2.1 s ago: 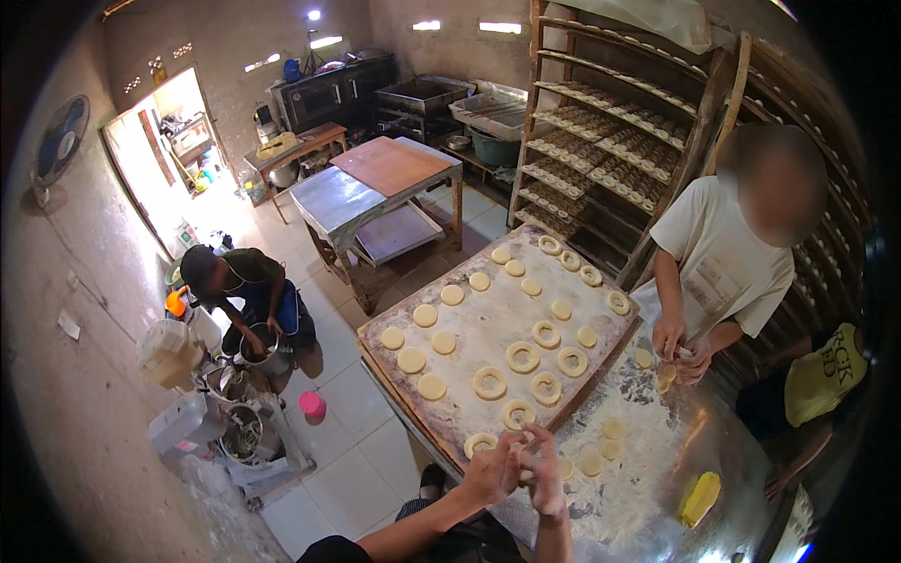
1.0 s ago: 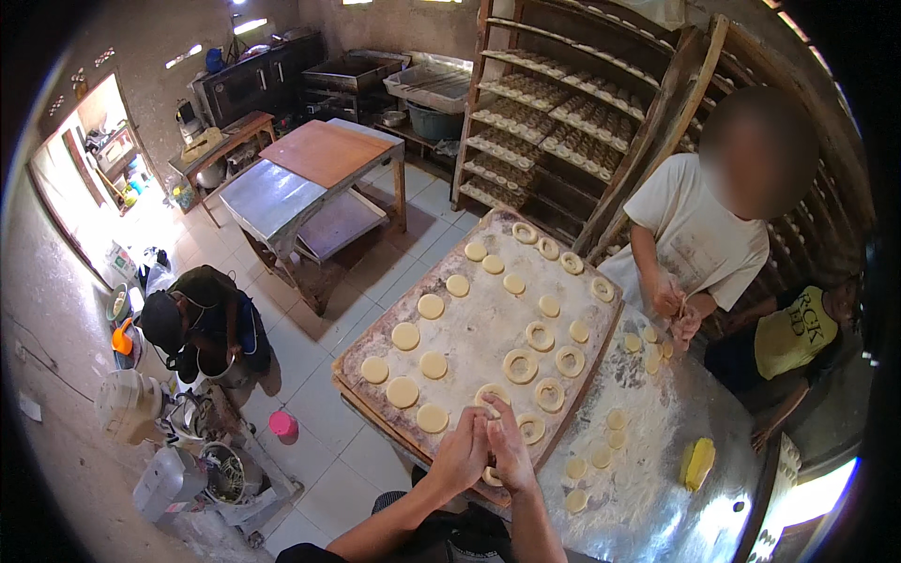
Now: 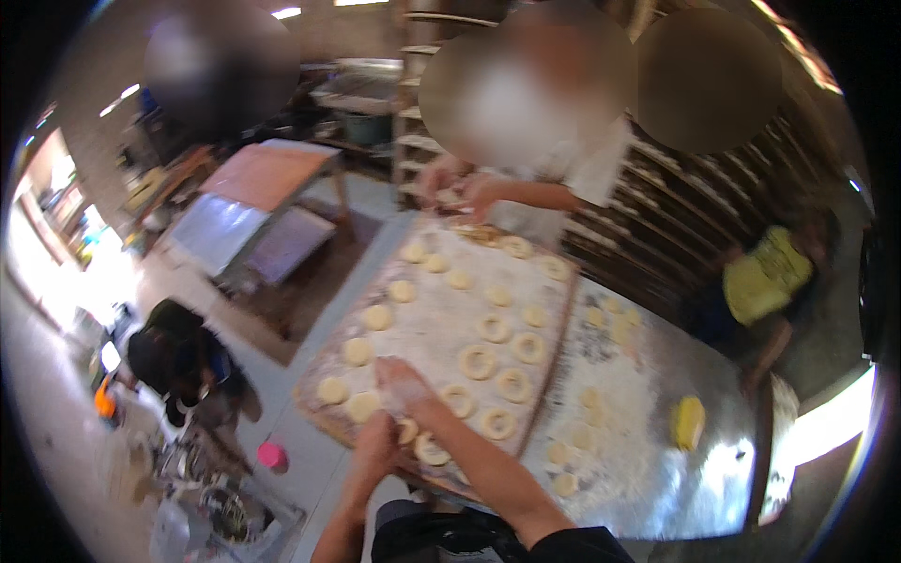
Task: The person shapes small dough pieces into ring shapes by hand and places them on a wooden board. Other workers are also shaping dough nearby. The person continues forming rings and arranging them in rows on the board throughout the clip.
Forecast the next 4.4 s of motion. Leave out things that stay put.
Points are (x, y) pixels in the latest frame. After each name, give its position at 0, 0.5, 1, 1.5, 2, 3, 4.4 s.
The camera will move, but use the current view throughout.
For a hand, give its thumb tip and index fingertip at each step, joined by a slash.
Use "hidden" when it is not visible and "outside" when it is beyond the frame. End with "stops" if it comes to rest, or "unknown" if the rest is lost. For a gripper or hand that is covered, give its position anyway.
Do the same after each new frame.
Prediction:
dough piece: (390, 373) (614, 464) (617, 457) (601, 451) (536, 453) (429, 368) (412, 382)
dough piece: (358, 352) (358, 352) (358, 352) (358, 352) (358, 352) (358, 352) (626, 458)
dough disc: (400, 429) (598, 463) hidden hidden hidden hidden hidden
dough disc: (332, 390) (332, 390) (332, 390) (332, 390) (332, 390) (332, 390) (604, 458)
left hand: (401, 434)/(391, 425) (597, 461)/(603, 451) (611, 464)/(610, 453) (596, 453)/(595, 428) (516, 444)/(513, 430) (422, 338)/(405, 326) (598, 456)/(605, 445)
right hand: (369, 381)/(371, 361) (617, 464)/(622, 456) (617, 460)/(630, 439) (623, 432)/(605, 421) (549, 440)/(524, 410) (425, 337)/(434, 325) (623, 460)/(629, 452)

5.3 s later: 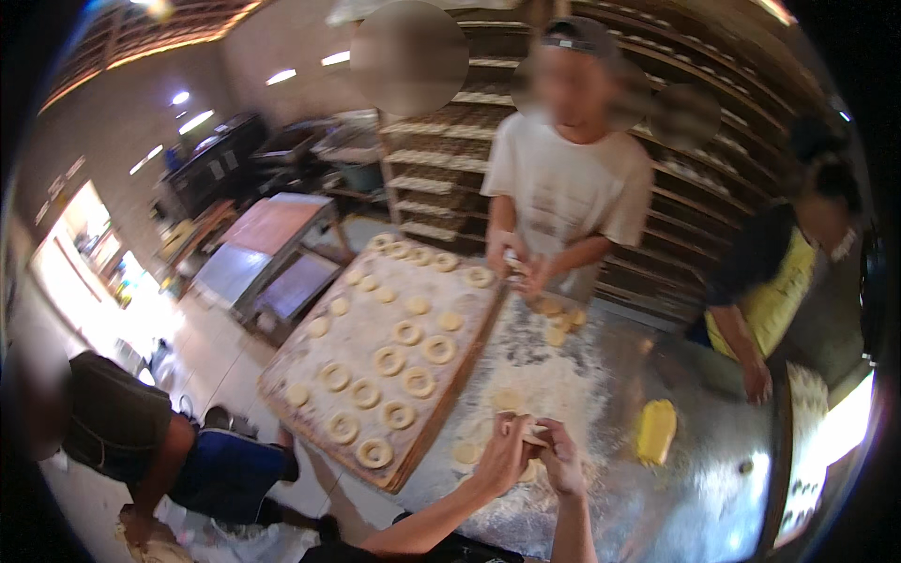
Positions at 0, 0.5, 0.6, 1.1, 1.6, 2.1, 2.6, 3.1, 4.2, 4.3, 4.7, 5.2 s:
dough piece: (534, 434) (458, 423) (421, 404) (316, 370) (308, 346) (319, 361) stops
dough piece: (318, 327) (318, 327) (318, 327) (318, 327) (318, 327) (318, 327) (323, 325) (546, 480) (459, 432) (455, 431) (373, 426) (314, 408)
dough disc: (298, 394) (298, 394) (298, 394) (298, 394) (298, 394) (298, 394) (298, 394) (450, 448) hidden hidden hidden hidden
left hand: (522, 446)/(530, 418) (451, 411)/(450, 402) (431, 407)/(429, 398) (329, 365)/(328, 356) (312, 338)/(315, 337) (320, 355)/(307, 341) (312, 406)/(302, 397) (452, 453)/(463, 444) (462, 447)/(461, 420) (454, 443)/(453, 418) (370, 418)/(369, 400) (317, 399)/(323, 397)
right hand: (538, 452)/(537, 422) (479, 392)/(461, 384) (444, 385)/(435, 376) (321, 363)/(329, 344) (322, 326)/(323, 328) (330, 355)/(352, 335) (318, 331)/(325, 325) (547, 481)/(557, 478) (472, 441)/(480, 411) (470, 440)/(471, 412) (415, 404)/(400, 393) (319, 406)/(328, 397)

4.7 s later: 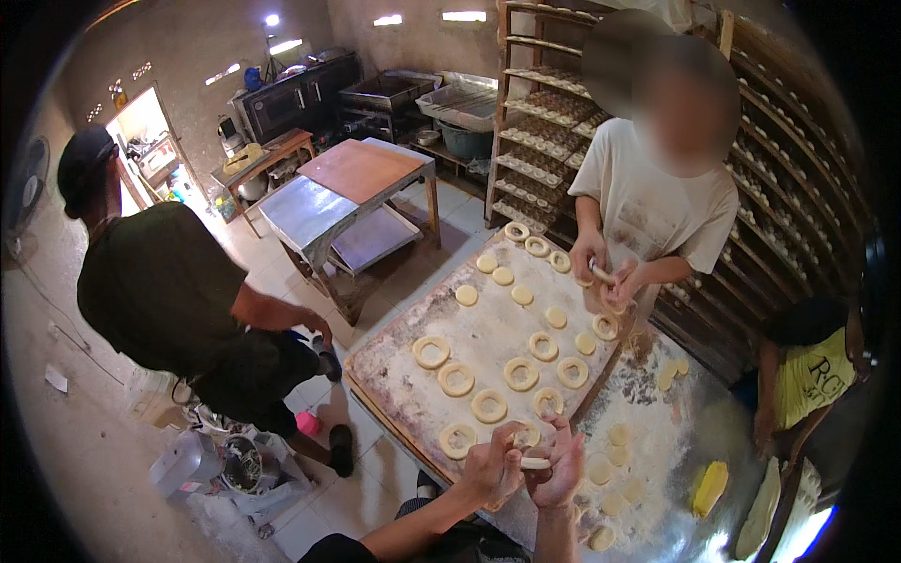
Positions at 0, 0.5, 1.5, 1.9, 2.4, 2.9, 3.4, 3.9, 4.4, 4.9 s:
dough piece: (532, 462) (454, 427) (425, 410) stops
dough ring: hidden hidden hidden hidden (566, 506) (571, 499) (537, 487) (449, 419) (421, 389) (412, 364)
left hand: (520, 448)/(517, 424) (445, 410)/(451, 407) (420, 398)/(407, 365) (422, 411)/(414, 372) (556, 508)/(559, 495) (559, 502)/(570, 485) (534, 476)/(528, 461) (442, 400)/(444, 396) (417, 374)/(420, 368) (412, 344)/(404, 328)
right hand: (573, 439)/(544, 419) (451, 421)/(455, 408) (446, 405)/(480, 373) (469, 440)/(501, 419) (557, 512)/(571, 507) (564, 494)/(583, 470) (575, 467)/(538, 452) (438, 414)/(460, 375) (425, 372)/(435, 355) (425, 350)/(454, 340)

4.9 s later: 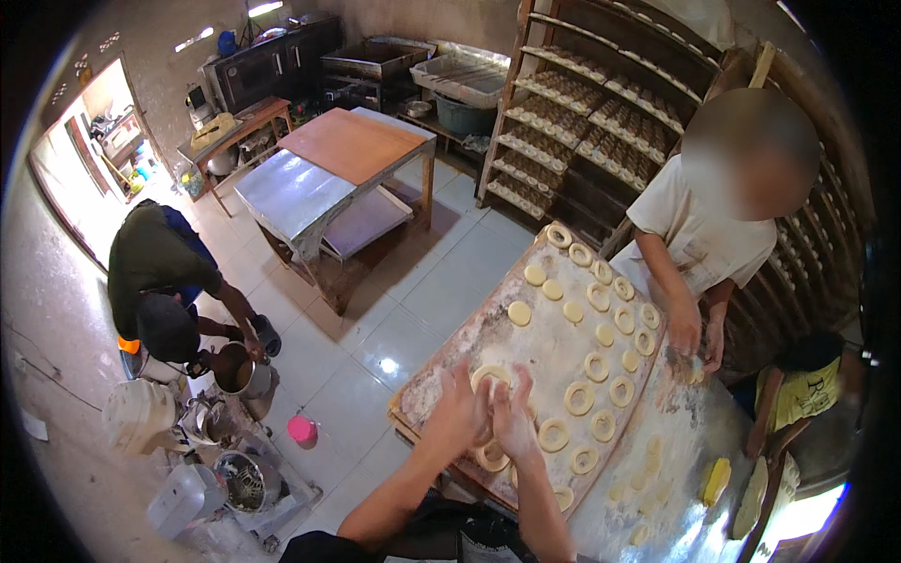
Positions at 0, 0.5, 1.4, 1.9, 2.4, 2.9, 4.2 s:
dough ring: (489, 411) (464, 420) (448, 414) stops
dough ring: hidden hidden (626, 531) (641, 522) (616, 497) (553, 481) (437, 371)
left hand: (480, 383)/(466, 363) (456, 418)/(445, 373) (622, 527)/(616, 517) (637, 524)/(635, 516) (610, 502)/(620, 483) (536, 464)/(544, 447) (424, 351)/(410, 335)
right hand: (499, 391)/(518, 371) (465, 422)/(486, 382) (632, 532)/(639, 525) (641, 528)/(654, 508) (611, 490)/(632, 464) (576, 451)/(562, 441) (454, 352)/(478, 330)

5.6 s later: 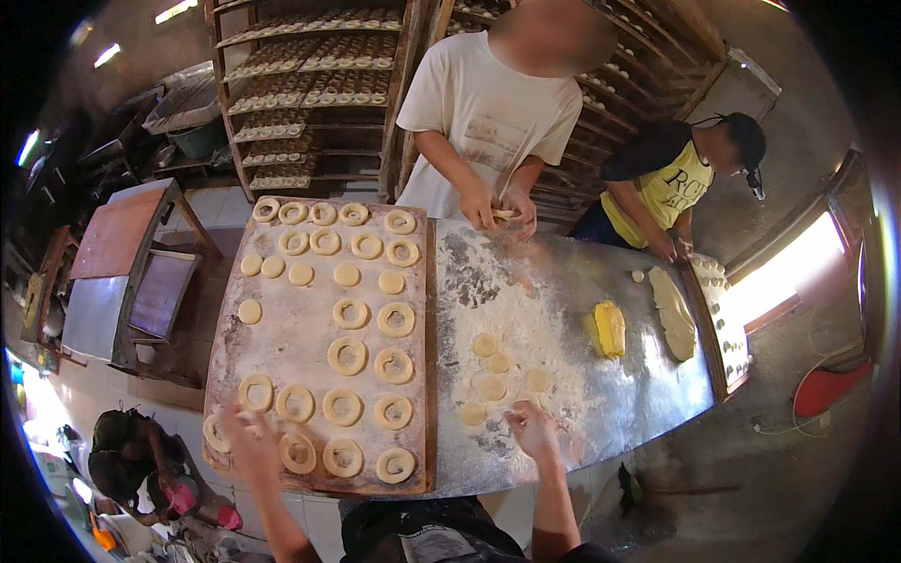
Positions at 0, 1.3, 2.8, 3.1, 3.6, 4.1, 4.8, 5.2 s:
dough ring: (510, 417) (437, 431) (229, 360) (223, 380) stops
dough piece: (249, 311) (249, 311) (249, 311) (249, 311) (250, 309) (526, 365) (537, 369) (520, 379)
left hand: (263, 419)/(244, 396) (432, 434)/(423, 415) (225, 366)/(204, 353) (240, 392)/(210, 362) (232, 345)/(221, 323) (388, 393)/(390, 377) (523, 376)/(515, 367) (503, 389)/(505, 371)
right hand: (505, 418)/(515, 409) (459, 401)/(432, 397) (235, 360)/(251, 322) (240, 389)/(240, 340) (253, 313)/(264, 301) (516, 363)/(520, 352) (528, 375)/(535, 359) (503, 377)/(508, 347)

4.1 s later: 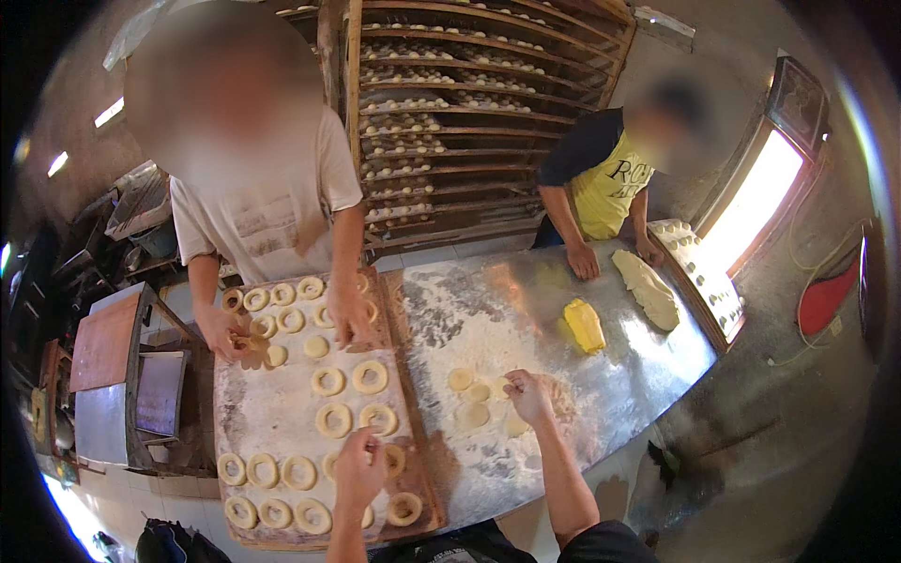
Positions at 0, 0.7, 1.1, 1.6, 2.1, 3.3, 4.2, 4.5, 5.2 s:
dough piece: (507, 387) (512, 389) (495, 404) (462, 421) (373, 445) (301, 428) stops
dough piece: hidden hidden hidden hidden hidden hidden (503, 425) (512, 416) (437, 443)
left hand: (379, 446)/(376, 431) (504, 398)/(495, 392) (486, 416)/(482, 400) (450, 425)/(439, 415) (351, 434)/(349, 429) (301, 423)/(274, 395) (502, 429)/(490, 425) (512, 426)/(503, 423) (435, 450)/(428, 428)
right hand: (498, 386)/(500, 375) (510, 396)/(512, 379) (484, 405)/(481, 376) (477, 393)/(450, 395) (376, 412)/(353, 403) (315, 418)/(310, 373) (505, 427)/(516, 413) (514, 428)/(520, 400) (463, 452)/(447, 411)

